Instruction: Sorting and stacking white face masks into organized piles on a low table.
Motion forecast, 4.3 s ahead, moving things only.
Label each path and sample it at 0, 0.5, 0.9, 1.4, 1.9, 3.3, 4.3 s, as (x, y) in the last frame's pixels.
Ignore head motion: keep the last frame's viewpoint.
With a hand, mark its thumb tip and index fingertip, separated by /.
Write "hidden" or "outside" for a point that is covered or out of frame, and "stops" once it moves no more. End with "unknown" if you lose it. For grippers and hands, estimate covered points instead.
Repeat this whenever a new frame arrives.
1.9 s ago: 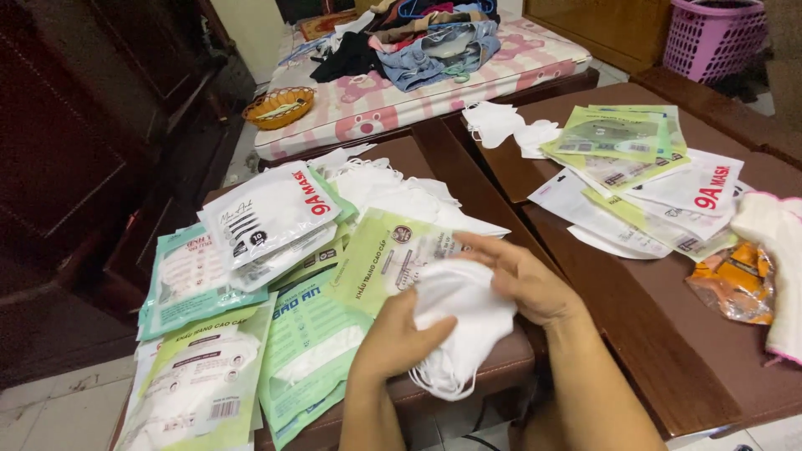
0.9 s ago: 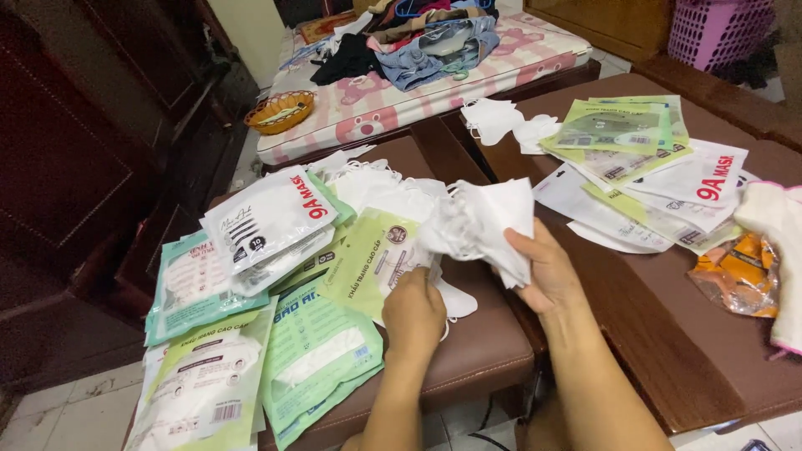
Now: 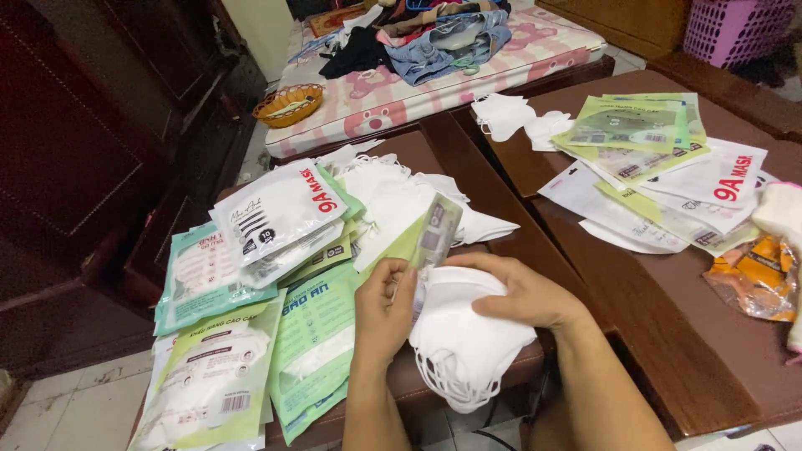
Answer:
stack of white face masks: (464, 332) (578, 249) (556, 212) (511, 224) (470, 254) (469, 244) hidden
yellow-green mask pouch: (414, 241) (422, 249) (427, 265) (411, 262) (392, 258) (426, 226) (437, 264)
left hand: (409, 267)/(414, 272) (351, 266)/(348, 265) (408, 267)/(395, 249) (474, 291)/(454, 244) (432, 284)/(431, 273) (436, 260)/(433, 260) (435, 275)/(426, 254)
right hand: (476, 309)/(449, 268) (558, 246)/(541, 221) (575, 214)/(575, 225) (538, 229)/(532, 210) (489, 247)/(494, 231) (478, 250)/(481, 239) (459, 287)/(455, 280)

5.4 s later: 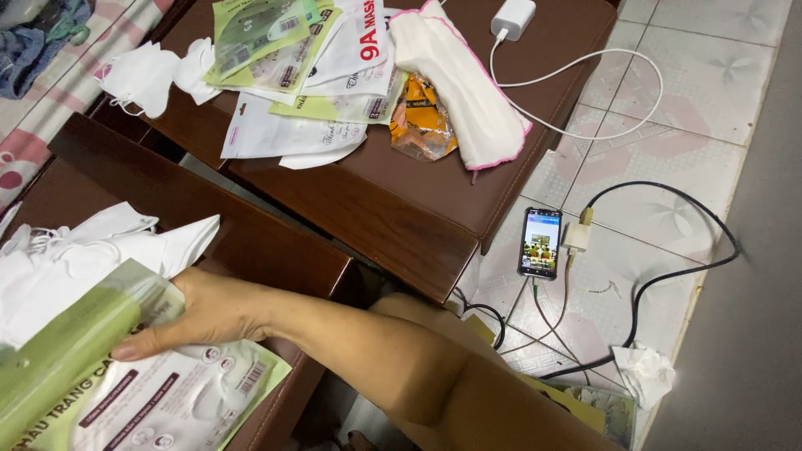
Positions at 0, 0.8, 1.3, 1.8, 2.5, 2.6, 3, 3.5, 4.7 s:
yellow-green mask pouch: (138, 376) (110, 377) outside outside outside outside outside outside outside
white pouch with red 9A MASK lettering: outside outside outside outside outside outside outside outside (7, 440)
right hand: (138, 361)/(121, 340) (138, 290)/(135, 284) (236, 305)/(220, 290) (192, 346)/(182, 333) (43, 425)/(9, 392) (6, 436)/outside outside outside outside

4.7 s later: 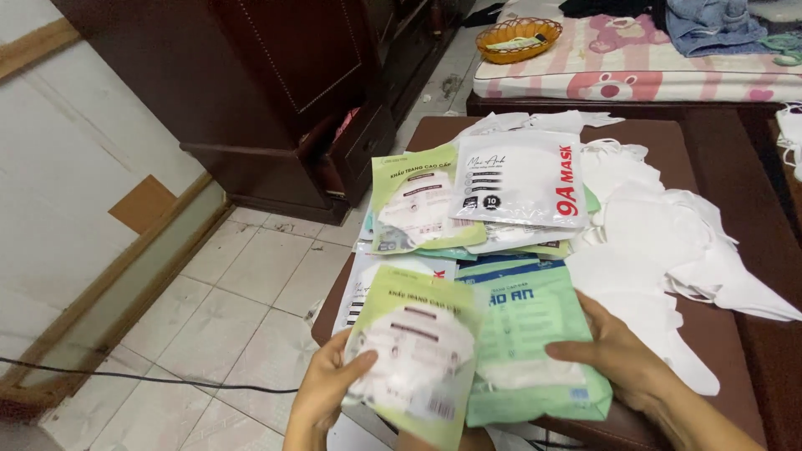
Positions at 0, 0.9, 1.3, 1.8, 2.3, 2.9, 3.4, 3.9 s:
yellow-green mask pouch: (414, 353) (439, 197) (434, 199) (432, 198) (430, 207) stops
green Bao An mask pouch: (533, 345) (550, 175) (547, 180) stops
single white face mask: (652, 328) (652, 328) (652, 328) (652, 328) (652, 328) (652, 328) (667, 327) (712, 342)
left hand: (371, 360)/(367, 335) (396, 200)/(394, 203) (392, 205)/(375, 216) (372, 200)/(363, 216) (351, 196)/(343, 203) (632, 289)/(629, 272) (630, 281)/(624, 267) (671, 326)/(655, 304)
right hand: (555, 357)/(560, 299) (571, 176)/(592, 144) (560, 170)/(605, 144) (579, 156)/(622, 146) (621, 152)/(653, 152) (652, 338)/(655, 303) (692, 323)/(703, 304) (722, 313)/(731, 305)

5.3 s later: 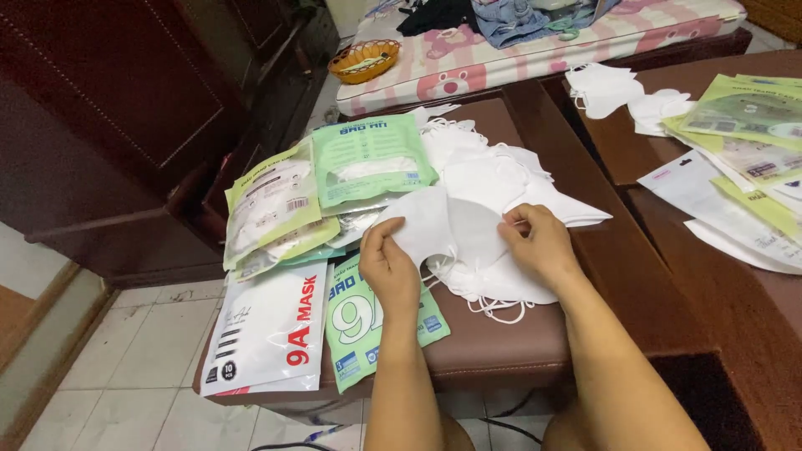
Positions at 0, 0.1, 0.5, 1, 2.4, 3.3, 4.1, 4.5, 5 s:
yellow-green mask pouch: (272, 203) (272, 203) (272, 203) (272, 203) (272, 203) (272, 203) (272, 203) (222, 335) (226, 343)
green Bao An mask pouch: (371, 160) (371, 160) (371, 160) (371, 160) (445, 181) (459, 187) (528, 179) (516, 207) (516, 207)
white pouch with red 9A MASK lettering: (346, 182) (346, 182) (346, 182) (346, 182) (346, 182) (346, 182) (346, 182) (386, 269) (393, 287)
single white face mask: (445, 228) (455, 222) (468, 241) (427, 236) (439, 244) (455, 248) (494, 305) stops
left hand: (382, 236)/(403, 218) (383, 238)/(405, 222) (403, 236)/(421, 224) (392, 232)/(390, 213) (406, 232)/(401, 220) (421, 230)/(421, 218) (422, 290)/(392, 243) (201, 342)/(177, 352) (208, 340)/(165, 346)
right hand: (503, 228)/(506, 223) (517, 212)/(519, 206) (515, 215)/(515, 204) (492, 236)/(498, 218) (490, 235)/(503, 210) (503, 219)/(532, 205) (570, 202)/(585, 183) (433, 246)/(455, 193) (403, 261)/(442, 207)

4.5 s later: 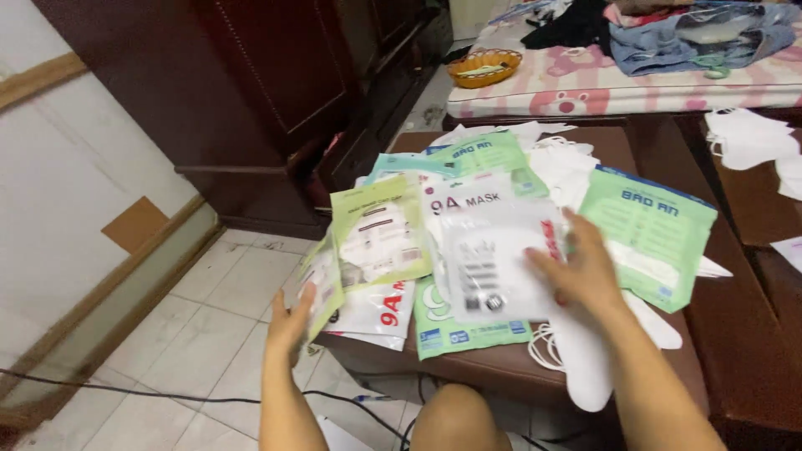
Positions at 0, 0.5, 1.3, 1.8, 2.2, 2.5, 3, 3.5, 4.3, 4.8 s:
yellow-green mask pouch: (380, 232) (380, 232) (380, 232) (375, 207) (375, 206) (379, 201) (380, 213) (349, 285) (358, 265) (357, 264)
yellow-green mask pouch: (316, 291) (315, 294) (391, 258) (363, 278) (363, 272) (372, 272) (371, 285) (324, 352) (339, 336) (339, 337)
white pouch with red 9A MASK lettering: (504, 267) (495, 286) (478, 268) (468, 271) (461, 259) (467, 268) (463, 278) (507, 323) (466, 275) (496, 255)
white pouch with purple 9A MASK lettering: (469, 203) (469, 203) (458, 181) (452, 184) (443, 173) (455, 178) (456, 185) (475, 235) (450, 193) (418, 250)
left hand: (307, 290)/(281, 294) (312, 291)/(274, 286) (362, 243)/(336, 235) (316, 264)/(313, 262) (315, 258)/(313, 260) (327, 250)/(323, 251) (333, 250)/(331, 254) (280, 330)/(290, 331) (297, 308)/(306, 310) (297, 311)/(305, 313)
right hand: (537, 258)/(571, 212) (498, 266)/(546, 223) (485, 235)/(523, 210) (493, 266)/(529, 245) (484, 250)/(516, 234) (491, 250)/(519, 240) (488, 256)/(500, 248) (552, 312)/(550, 301) (504, 261)/(524, 232) (528, 235)/(540, 208)

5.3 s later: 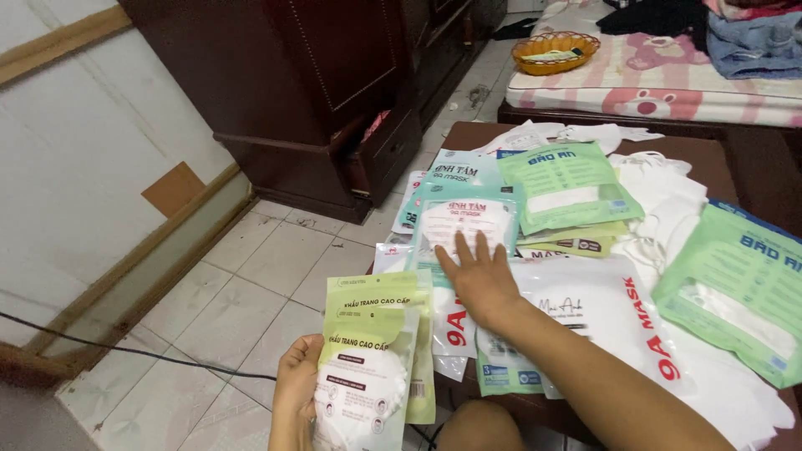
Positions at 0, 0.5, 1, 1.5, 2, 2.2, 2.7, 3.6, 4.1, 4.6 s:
yellow-green mask pouch: (382, 296) (415, 269) (450, 247) (468, 265) (441, 272) (441, 272) (441, 272) hidden hidden hidden
yellow-green mask pouch: (366, 382) (392, 360) (430, 311) (424, 322) (388, 355) (411, 331) (431, 327) (425, 313) (474, 325) (474, 325)
green Bao An mask pouch: (742, 294) (742, 294) (742, 294) (742, 294) (742, 294) (742, 294) (742, 294) (742, 294) (755, 304) (726, 305)
white pouch with red 9A MASK lettering: (595, 328) (595, 328) (595, 328) (595, 328) (595, 328) (595, 328) (576, 331) (546, 313) (585, 325) (585, 325)
teal mask pouch: (464, 228) (507, 166) (504, 188) (476, 203) (466, 203) (462, 206) stops
left hand: (317, 339)/(328, 343) (344, 307)/(354, 309) (384, 267)/(391, 271) (388, 253)/(371, 267) (338, 289)/(351, 290) (361, 266)/(371, 269) (388, 265)/(392, 276) (386, 253)/(376, 276) (451, 249)/(439, 235) (686, 416)/(671, 388)
right hand: (470, 286)/(441, 247) (550, 211)/(536, 154) (558, 231)/(538, 179) (530, 237)/(502, 198) (470, 256)/(455, 216) (503, 244)/(497, 203) (626, 395)/(562, 322) (530, 365)/(504, 315) outside outside

